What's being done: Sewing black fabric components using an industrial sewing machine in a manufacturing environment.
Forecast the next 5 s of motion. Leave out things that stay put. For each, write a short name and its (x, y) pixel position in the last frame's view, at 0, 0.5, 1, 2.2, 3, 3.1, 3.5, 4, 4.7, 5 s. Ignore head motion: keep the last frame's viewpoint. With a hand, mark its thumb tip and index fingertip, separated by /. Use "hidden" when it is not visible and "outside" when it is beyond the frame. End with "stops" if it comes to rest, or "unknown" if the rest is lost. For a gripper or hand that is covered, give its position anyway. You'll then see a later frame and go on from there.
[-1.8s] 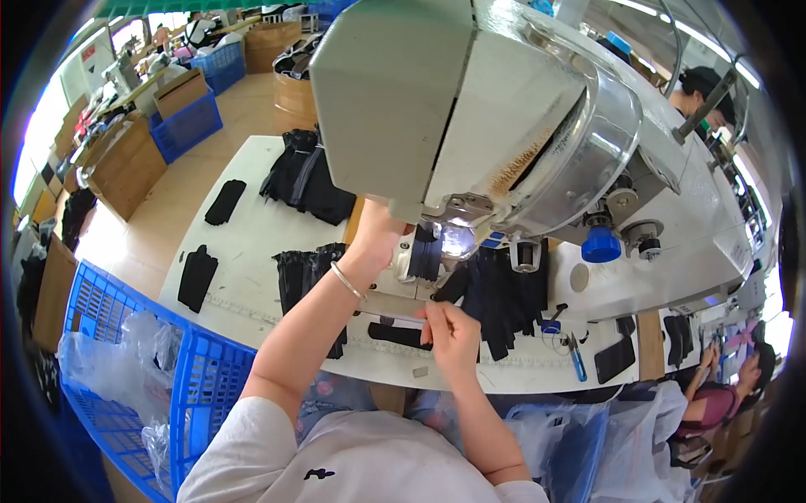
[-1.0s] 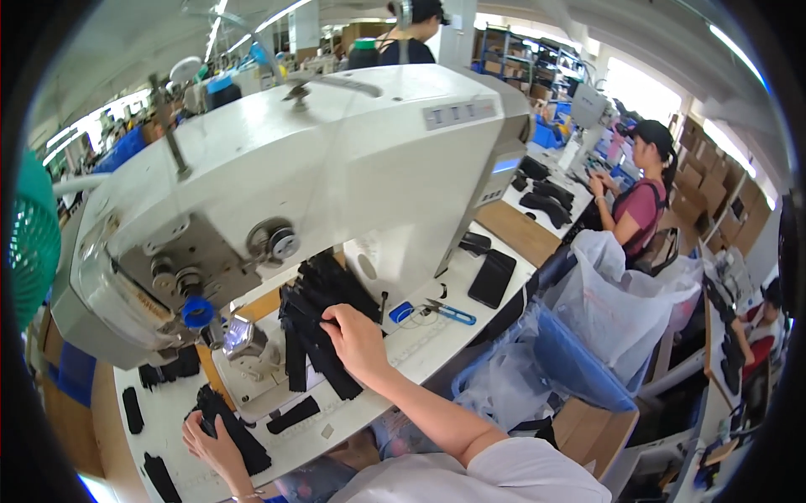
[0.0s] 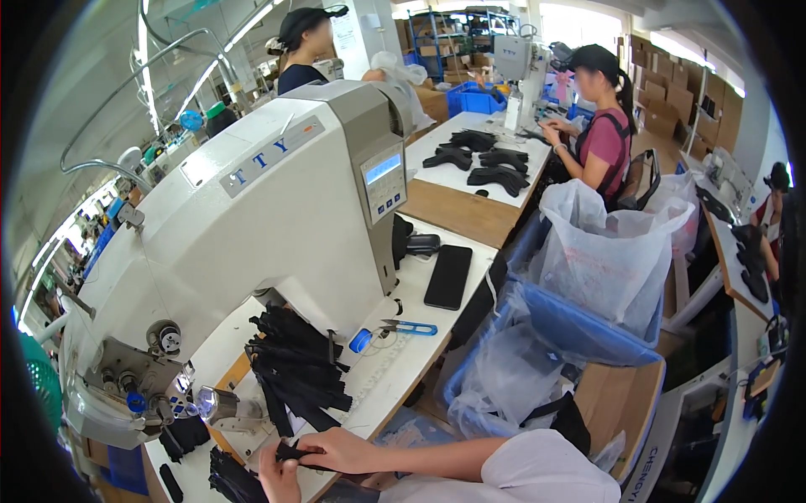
black zipper: (298, 456) (317, 458) (353, 442) (312, 451) (304, 454) (303, 454) (285, 453) (252, 442) (254, 442) (247, 455)
left hand: (292, 454)/(284, 448) (294, 467)/(281, 463) (280, 448)/(280, 452) (299, 454)/(299, 447) (280, 450)/(273, 440) (279, 450)/(273, 440) (257, 443)/(251, 434) (216, 419)/(217, 412) (213, 410)/(211, 405) (220, 438)/(209, 431)
right hand: (305, 463)/(305, 454) (321, 464)/(323, 456) (344, 438)/(342, 430) (311, 451)/(306, 443) (302, 447)/(299, 442) (299, 446)/(296, 442) (280, 443)/(287, 442) (230, 422)/(241, 425) (234, 416)/(241, 417) (242, 447)/(248, 442)

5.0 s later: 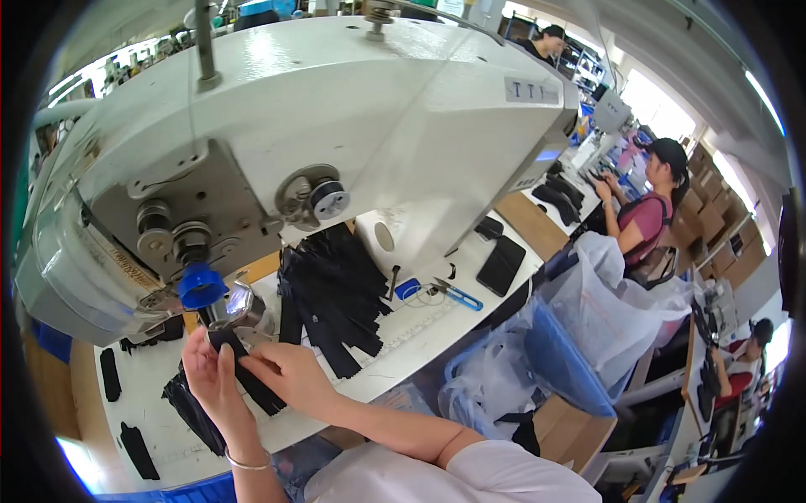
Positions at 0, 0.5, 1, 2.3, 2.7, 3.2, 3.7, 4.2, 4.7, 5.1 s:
black zipper: (248, 373) (262, 353) (259, 354) (206, 377) hidden hidden hidden hidden hidden hidden
black zipper: hidden hidden hidden hidden (323, 325) (346, 316) (332, 372) (309, 397) (393, 375) (363, 391)
left hand: (224, 344)/(210, 329) (247, 339)/(246, 341) (242, 339)/(244, 344) (189, 359)/(191, 367) (295, 384)/(289, 371) (338, 345)/(334, 323) (318, 366)/(319, 367) (275, 386)/(271, 381) (267, 376)/(257, 370) (269, 375)/(255, 373)
right hand: (248, 362)/(255, 357) (283, 371)/(280, 363) (278, 375)/(284, 374) (333, 338)/(332, 312) (327, 331)/(325, 304) (360, 305)/(353, 292) (332, 367)/(316, 363) (333, 403)/(330, 397) (379, 353)/(378, 344) (357, 382)/(354, 373)

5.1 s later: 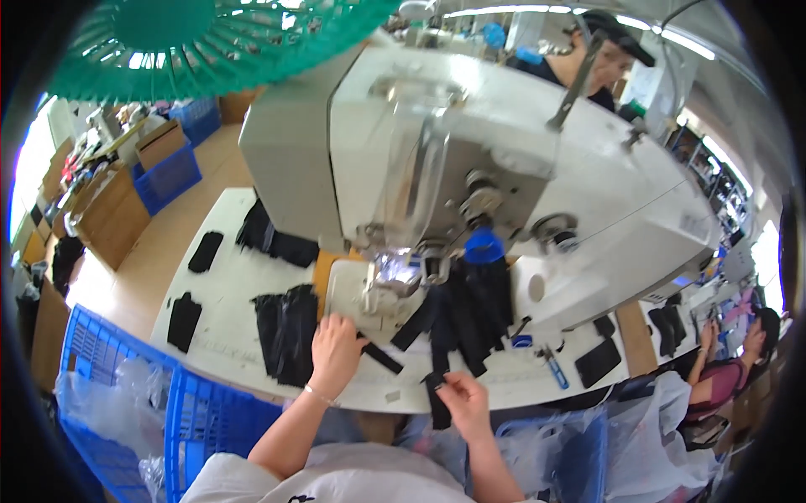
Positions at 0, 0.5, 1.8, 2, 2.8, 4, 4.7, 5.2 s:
black zipper: (437, 400) (414, 377) (392, 344) (388, 336) (385, 323) (387, 298) (373, 269) hidden
left hand: (364, 342)/(353, 333) (402, 351)/(408, 347) (385, 301)/(384, 288) (383, 277)/(382, 271) (384, 264)/(382, 265) (383, 264)/(381, 275) (358, 239)/(357, 250) (263, 318)/(256, 308)
right hand: (438, 390)/(440, 381) (414, 372)/(419, 363) (399, 323)/(401, 326) (395, 300)/(394, 308) (394, 289)/(396, 294) (394, 302)/(395, 310) (406, 326)/(400, 328) (329, 321)/(332, 319)

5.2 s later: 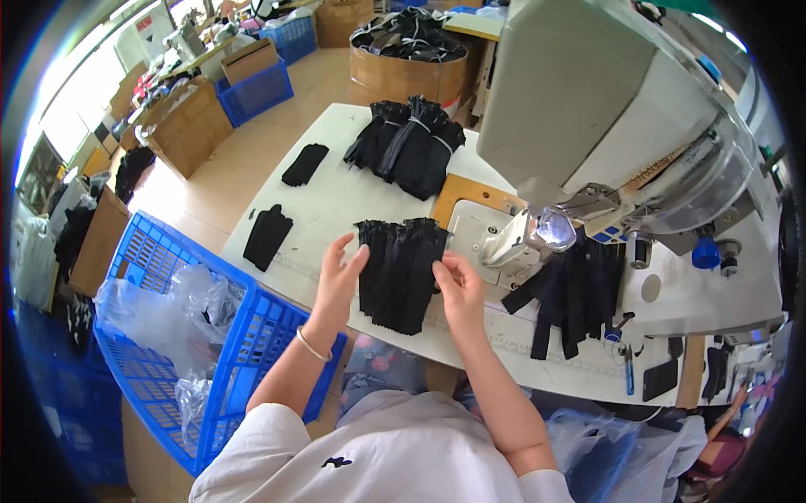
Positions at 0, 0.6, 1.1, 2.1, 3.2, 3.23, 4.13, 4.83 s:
bunch of black zippers: (401, 273) (417, 268) (485, 348) (497, 375) (478, 374) (477, 378) (429, 334) (445, 348)
left hand: (361, 250)/(352, 237) (436, 266)/(411, 232) (478, 364)/(478, 325) (508, 381)/(514, 377) (473, 389)/(490, 358) (472, 391)/(487, 358) (459, 341)/(467, 324) (437, 357)/(466, 323)
right hand: (436, 267)/(438, 264) (432, 269)/(450, 243) (480, 341)/(504, 286) (611, 347)/(614, 347) (519, 355)/(516, 343) (517, 356)/(514, 343) (537, 355)/(532, 352) (535, 348)/(517, 297)

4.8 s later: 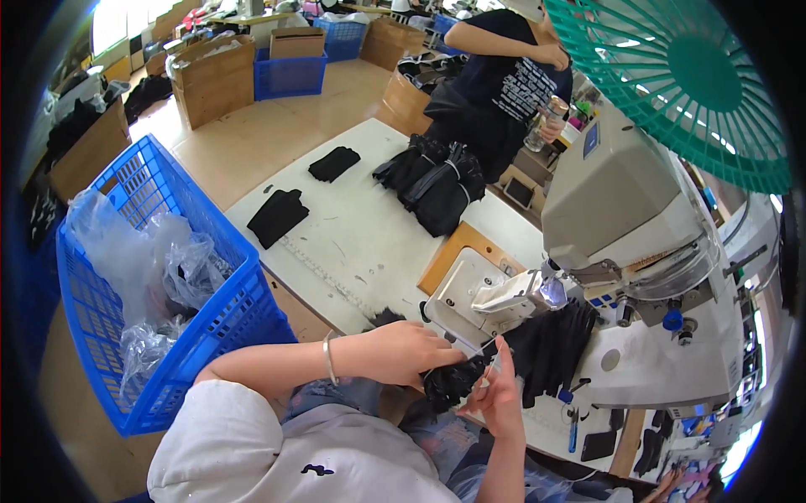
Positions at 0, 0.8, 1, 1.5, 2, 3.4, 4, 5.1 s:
bunch of black zippers: (435, 371) (480, 215) (473, 217) (473, 218) (465, 210) stops
stack of black fabric strips: (334, 163) (334, 163) (334, 163) (334, 163) (334, 163) (338, 163) (441, 289) (453, 358)
left hand: (420, 379)/(456, 354) (492, 217)/(484, 203) (489, 213)/(486, 200) (479, 230)/(477, 210) (482, 204)/(479, 194) (346, 161)/(341, 153) (446, 301)/(443, 264) (458, 373)/(454, 360)
right hand: (517, 386)/(499, 345) (454, 378)/(451, 369) (451, 380)/(449, 369) (452, 376)/(451, 368) (455, 378)/(454, 369) (450, 378)/(449, 368) (453, 376)/(466, 361) (455, 394)/(477, 372)

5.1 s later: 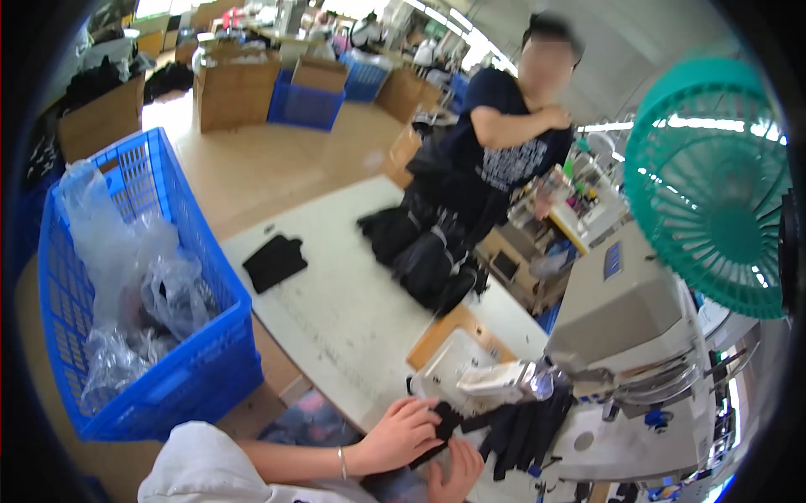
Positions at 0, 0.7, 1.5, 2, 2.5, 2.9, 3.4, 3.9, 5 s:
left hand: (437, 445)/(434, 432) (423, 453)/(414, 444) (432, 215)/(419, 218) (423, 225)/(405, 208) (429, 240)/(417, 219) (419, 476)/(441, 454) (427, 477)/(439, 447) (484, 480)/(505, 457) (466, 469)/(460, 458)
right hand: (431, 463)/(454, 444) (498, 449)/(513, 438) (468, 465)/(472, 454) (466, 460)/(469, 451) (469, 457)/(472, 450) (515, 431)/(531, 420) (542, 423)/(545, 416) (546, 427)/(540, 419) (465, 474)/(463, 476)

